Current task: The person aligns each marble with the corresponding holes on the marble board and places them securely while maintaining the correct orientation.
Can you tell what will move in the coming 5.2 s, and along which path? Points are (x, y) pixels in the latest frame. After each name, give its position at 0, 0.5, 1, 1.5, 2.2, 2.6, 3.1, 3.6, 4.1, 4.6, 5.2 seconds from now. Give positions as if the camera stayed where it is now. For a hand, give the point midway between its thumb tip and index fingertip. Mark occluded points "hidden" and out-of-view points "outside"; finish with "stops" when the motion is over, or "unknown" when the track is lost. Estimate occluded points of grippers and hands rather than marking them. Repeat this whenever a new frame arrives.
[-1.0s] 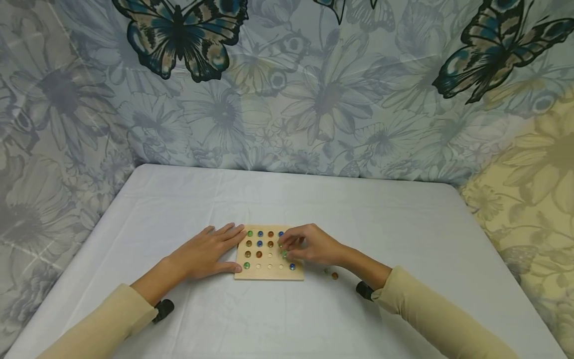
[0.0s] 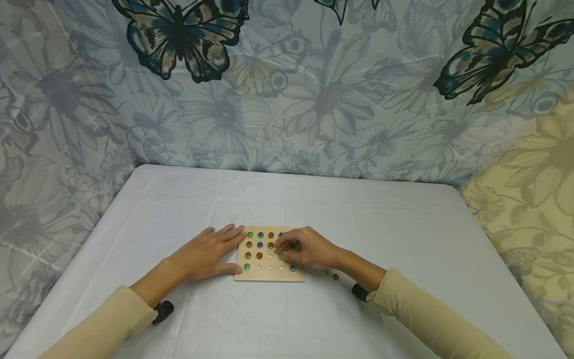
yellow-green glass marble: hidden hidden (334, 256) (334, 256) (333, 254) (326, 251) (308, 250) (291, 256) (284, 263) (282, 266) (281, 267)
right hand: (286, 254) (309, 245) (334, 252) (339, 256) (337, 253) (331, 248) (312, 247) (296, 254) (288, 262) (285, 266) (292, 259)

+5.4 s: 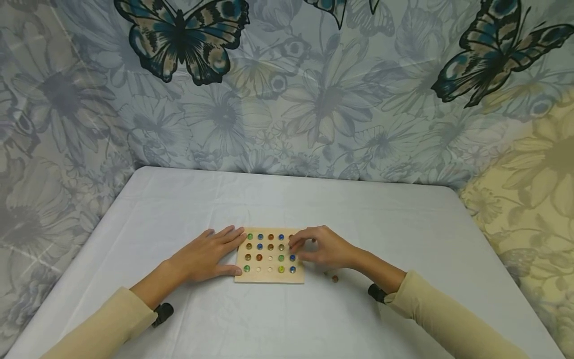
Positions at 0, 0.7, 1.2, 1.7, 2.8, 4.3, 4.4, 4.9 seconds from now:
blue glass marble: (333, 264) (333, 264) (333, 264) (332, 262) (308, 255) (271, 256) stops
right hand: (301, 254) (331, 255) (337, 263) (337, 262) (313, 253) (274, 256) stops

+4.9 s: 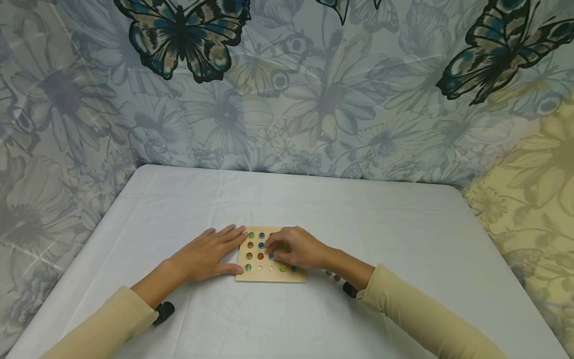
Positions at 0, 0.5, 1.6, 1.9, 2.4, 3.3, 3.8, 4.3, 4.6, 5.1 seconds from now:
clear glass marble: (328, 273) (328, 273) (328, 273) (328, 273) (328, 273) (324, 269) (315, 265) (300, 266) (290, 266) (274, 266)
right hand: (276, 254) (295, 250) (331, 268) (333, 271) (332, 272) (328, 269) (319, 264) (303, 262) (293, 264) (279, 266)

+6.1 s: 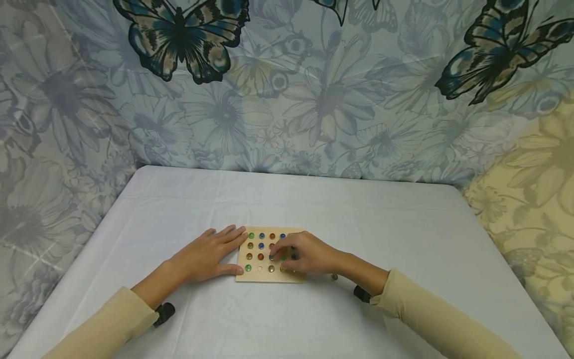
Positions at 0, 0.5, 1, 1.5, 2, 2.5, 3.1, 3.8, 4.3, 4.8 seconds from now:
amber glass marble: (335, 277) (335, 277) (335, 277) (335, 277) (334, 277) (334, 277) (326, 271) (302, 263) (281, 263) (267, 264)
right hand: (282, 262) (311, 259) (330, 263) (338, 270) (340, 275) (339, 276) (331, 270) (306, 261) (284, 262) (271, 263)

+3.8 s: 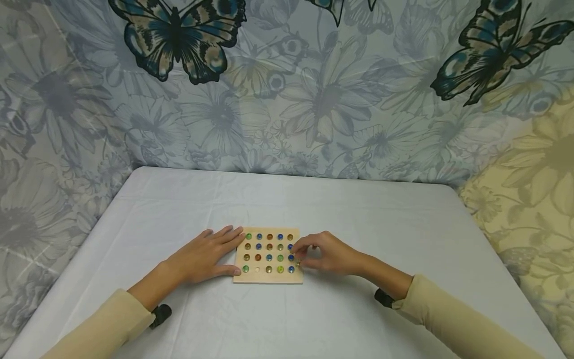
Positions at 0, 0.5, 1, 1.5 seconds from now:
amber glass marble: (299, 263) (278, 263) (264, 264) (259, 267)
right hand: (303, 261) (281, 262) (268, 263) (262, 264)

